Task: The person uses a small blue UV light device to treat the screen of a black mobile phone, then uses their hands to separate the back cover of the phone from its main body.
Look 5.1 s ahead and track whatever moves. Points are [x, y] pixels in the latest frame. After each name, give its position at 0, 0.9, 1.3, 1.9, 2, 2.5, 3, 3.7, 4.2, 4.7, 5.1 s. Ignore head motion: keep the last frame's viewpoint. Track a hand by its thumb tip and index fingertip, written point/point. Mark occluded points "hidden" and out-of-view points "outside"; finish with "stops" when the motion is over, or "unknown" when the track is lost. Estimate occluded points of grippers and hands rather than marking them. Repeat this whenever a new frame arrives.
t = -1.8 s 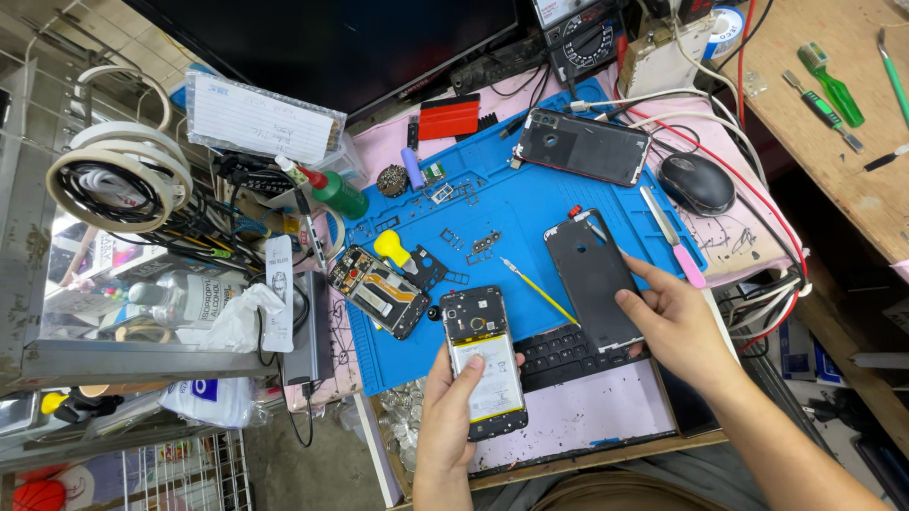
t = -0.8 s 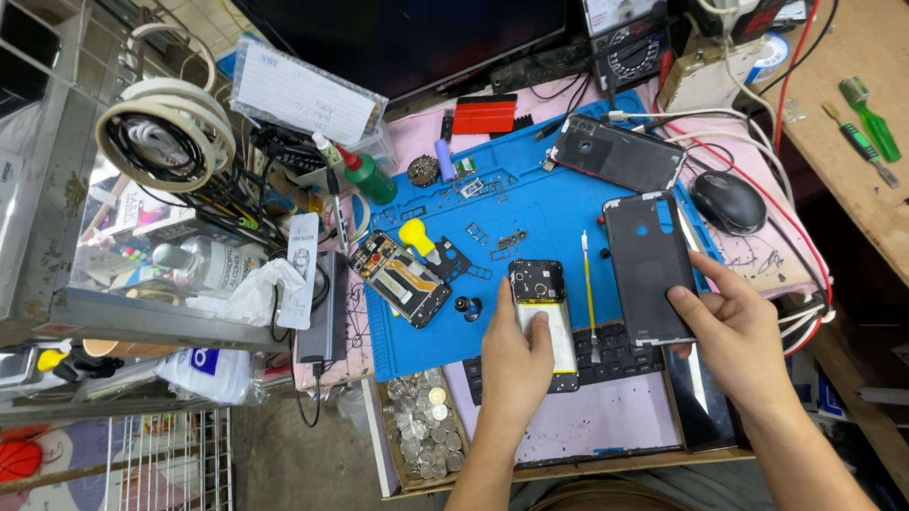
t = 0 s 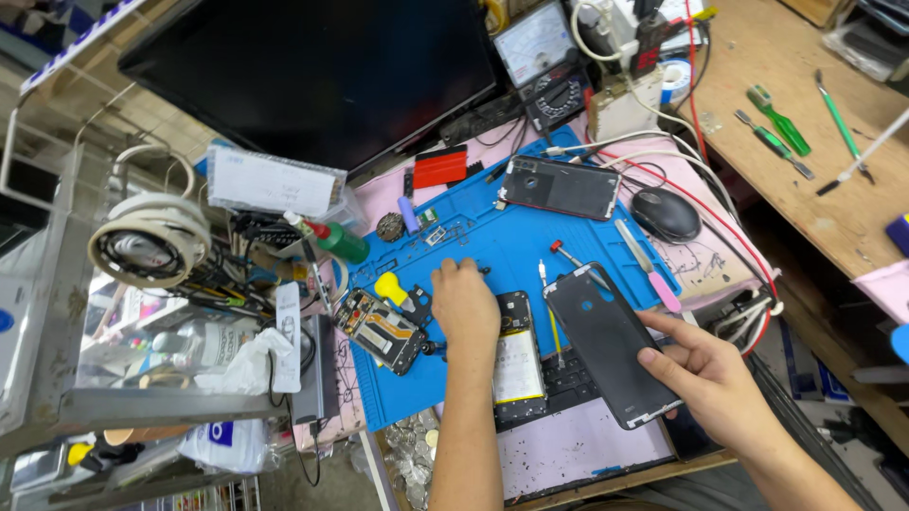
black phone back cover: [612, 345] [602, 356] [601, 378] [594, 396] [593, 394] [592, 395] [600, 390] [604, 401] [605, 406] stops
small black camera lens bracket: hidden [464, 429] [511, 386] [566, 337] [564, 336] [566, 332] [568, 328] [567, 339] [565, 344] [564, 351] [563, 352]
left hand: [478, 278]/[472, 272] [453, 422]/[469, 421] [568, 336]/[570, 316] [557, 328]/[553, 316] [556, 330]/[550, 310] [567, 343]/[556, 313] [544, 343]/[549, 309] [544, 408]/[543, 393] [541, 414]/[547, 398] [537, 417]/[546, 405] [528, 416]/[540, 405]
right hand: [646, 355]/[636, 317] [634, 364]/[624, 330] [626, 381]/[608, 341] [618, 393]/[600, 349] [618, 394]/[598, 349] [615, 394]/[594, 350] [630, 393]/[608, 350] [634, 402]/[611, 357] [634, 409]/[612, 363] stops

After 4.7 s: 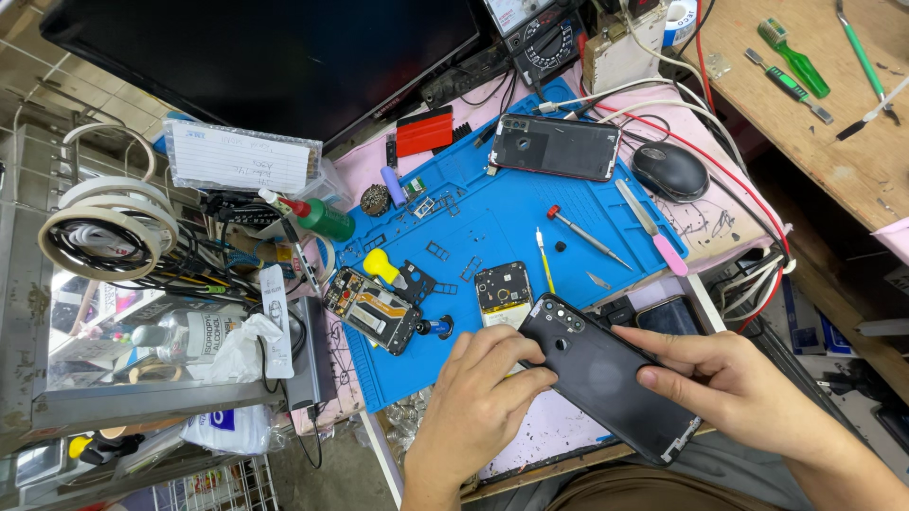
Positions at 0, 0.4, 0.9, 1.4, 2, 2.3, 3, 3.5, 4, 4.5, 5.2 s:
black phone main body: [508, 315] [508, 315] [508, 315] [508, 315] [517, 328] [514, 350] [552, 354] [567, 346] [566, 351] [566, 393] [544, 412]
black phone back cover: [609, 379] [608, 380] [610, 378] [613, 368] [619, 349] [606, 352] [580, 355] [594, 344] [590, 345] [586, 391] hidden
small black camera lens bracket: [565, 318] [565, 319] [569, 314] [588, 306] [614, 290] [612, 292] [587, 298] [587, 296] hidden hidden hidden
left hand: [539, 389]/[548, 377] [530, 389]/[542, 377] [530, 386]/[541, 378] [509, 356]/[507, 332] [502, 371]/[495, 361] [502, 399]/[495, 377] [569, 410]/[544, 377] [604, 414]/[562, 369] [595, 409]/[548, 364] [525, 374]/[519, 369] [506, 393]/[503, 393]
right hand: [640, 376]/[614, 332] [640, 381]/[614, 331] [640, 373]/[608, 357] [649, 346]/[594, 340] [652, 345]/[606, 328] [632, 357]/[597, 329] [597, 368]/[577, 339] [603, 361]/[569, 334] [599, 370]/[568, 343] [596, 403]/[567, 377] [583, 415]/[548, 399]

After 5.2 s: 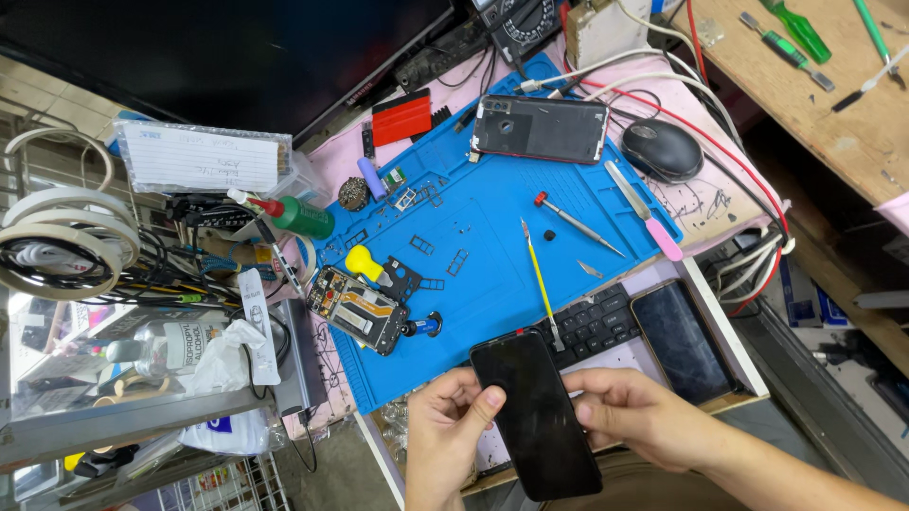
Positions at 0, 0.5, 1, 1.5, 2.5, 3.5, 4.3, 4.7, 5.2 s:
black phone main body: [537, 416] [532, 431] [538, 422] [524, 429] [520, 431] [557, 423] [558, 428] [576, 436] [578, 440]
black phone back cover: hidden hidden hidden hidden hidden [560, 415] [560, 424] [576, 432] [577, 436]
left hand: [500, 389]/[497, 388] [496, 404]/[485, 415] [495, 401]/[491, 409] [476, 405]/[476, 408] [477, 408]/[479, 403] [532, 423]/[520, 413] [550, 464]/[541, 418] [567, 471]/[548, 432] [570, 473]/[550, 438]
right hand: [580, 407]/[544, 392] [574, 423]/[547, 400] [570, 408]/[561, 371] [565, 429]/[561, 415] [568, 426]/[547, 384] [571, 398]/[552, 376] [604, 448]/[595, 419] [611, 453]/[600, 436] [618, 460]/[597, 440]

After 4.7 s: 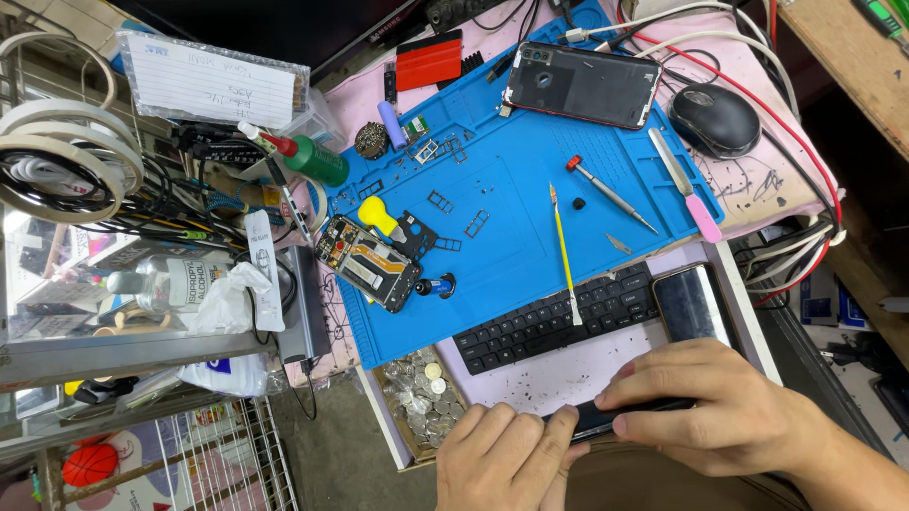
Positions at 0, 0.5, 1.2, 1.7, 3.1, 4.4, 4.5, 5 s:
black phone main body: [594, 417] [595, 421] [594, 425] [594, 427] [578, 377] [556, 373] [595, 387] [596, 402]
black phone back cover: [594, 413] [594, 417] [592, 419] [592, 421] [578, 372] [557, 368] [595, 383] [596, 398]
left hand: [578, 451]/[563, 410] [581, 452]/[565, 416] [587, 459]/[565, 420] [590, 457]/[565, 420] [576, 391]/[556, 347] [530, 396]/[503, 369] [585, 416]/[571, 380] [582, 404]/[571, 387]
right hand: [629, 438]/[622, 420] [636, 445]/[618, 424] [630, 442]/[631, 423] [630, 441]/[638, 418] [605, 394]/[592, 360] [660, 390]/[625, 356] [653, 403]/[621, 367] [653, 407]/[627, 375]

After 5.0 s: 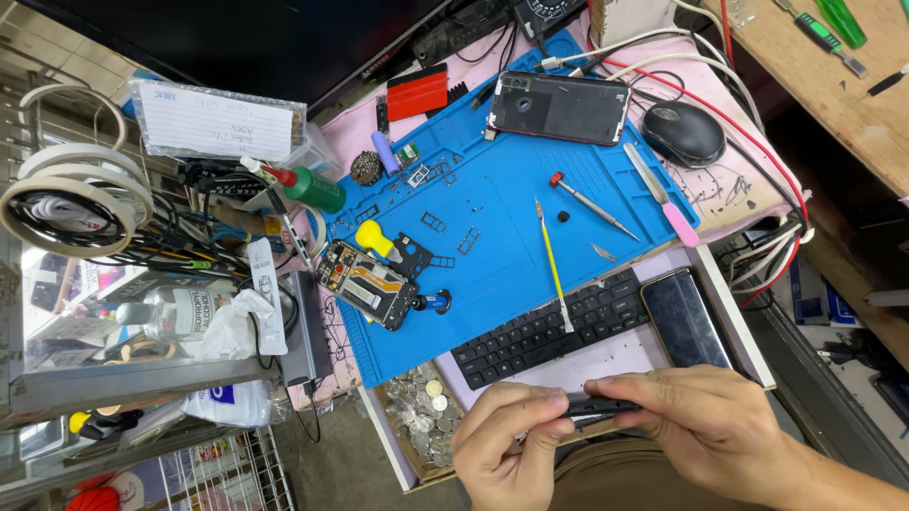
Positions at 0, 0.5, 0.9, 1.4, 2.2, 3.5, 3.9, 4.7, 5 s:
black phone main body: [582, 406] [578, 372] [578, 386] [608, 410] [603, 388] [585, 382] [545, 400] [575, 434] [576, 436]
black phone back cover: [582, 402] [586, 404] [589, 406] [592, 409] [600, 384] hidden hidden [576, 428] [576, 429]
left hand: [569, 409]/[558, 392] [513, 380]/[493, 352] [550, 387]/[533, 357] [544, 390]/[534, 326] [611, 423]/[582, 387] [550, 402]/[506, 348] [471, 386]/[463, 361] [542, 419]/[542, 397] [547, 422]/[547, 399]
right hand: [638, 408]/[610, 378] [652, 400]/[639, 339] [591, 398]/[575, 374] [608, 405]/[589, 387] [617, 393]/[600, 374] [577, 412]/[574, 380] [589, 431]/[559, 389] [592, 437]/[545, 420] [596, 440]/[548, 421]

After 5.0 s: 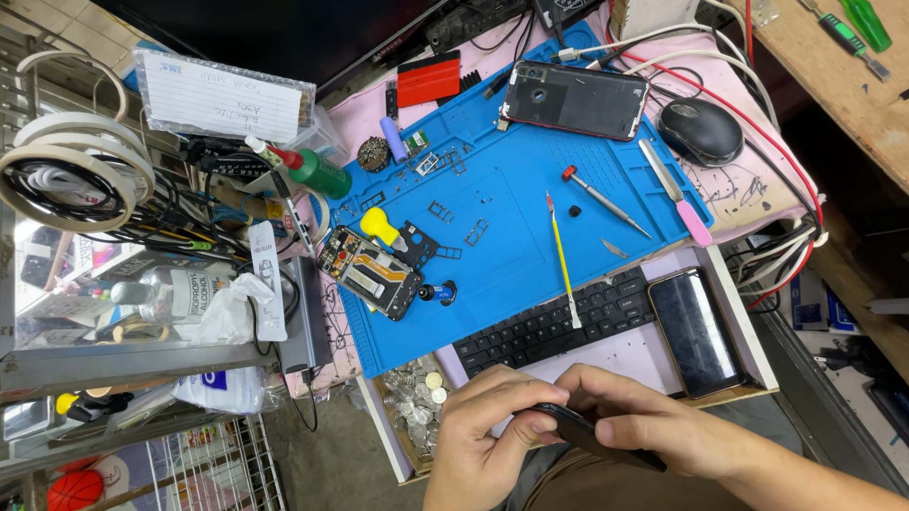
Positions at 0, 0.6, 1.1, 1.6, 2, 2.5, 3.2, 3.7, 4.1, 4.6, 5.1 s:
black phone main body: [585, 431] [590, 434] [568, 419] [576, 414] [595, 401] [621, 411] [544, 357] [587, 391] [590, 390] [594, 398] [566, 387]
black phone back cover: [585, 424] [576, 419] [569, 415] [579, 408] hidden hidden hidden [587, 386] [589, 384] [594, 395] [566, 382]
left hand: [558, 417]/[558, 393] [560, 411]/[561, 386] [537, 403]/[541, 384] [520, 398]/[524, 378] [489, 367]/[501, 329] [549, 396]/[534, 330] [487, 363]/[454, 335] [563, 391]/[560, 370] [584, 412]/[573, 393] [595, 410]/[586, 383] [518, 406]/[505, 391]
right hand: [605, 436]/[555, 416] [609, 432]/[552, 412] [610, 459]/[548, 397] [592, 467]/[554, 386] [643, 386]/[552, 364] [640, 378]/[581, 372] [623, 371]/[612, 353] [627, 413]/[618, 369] [623, 416]/[613, 372] [629, 397]/[607, 367] [639, 399]/[632, 368]

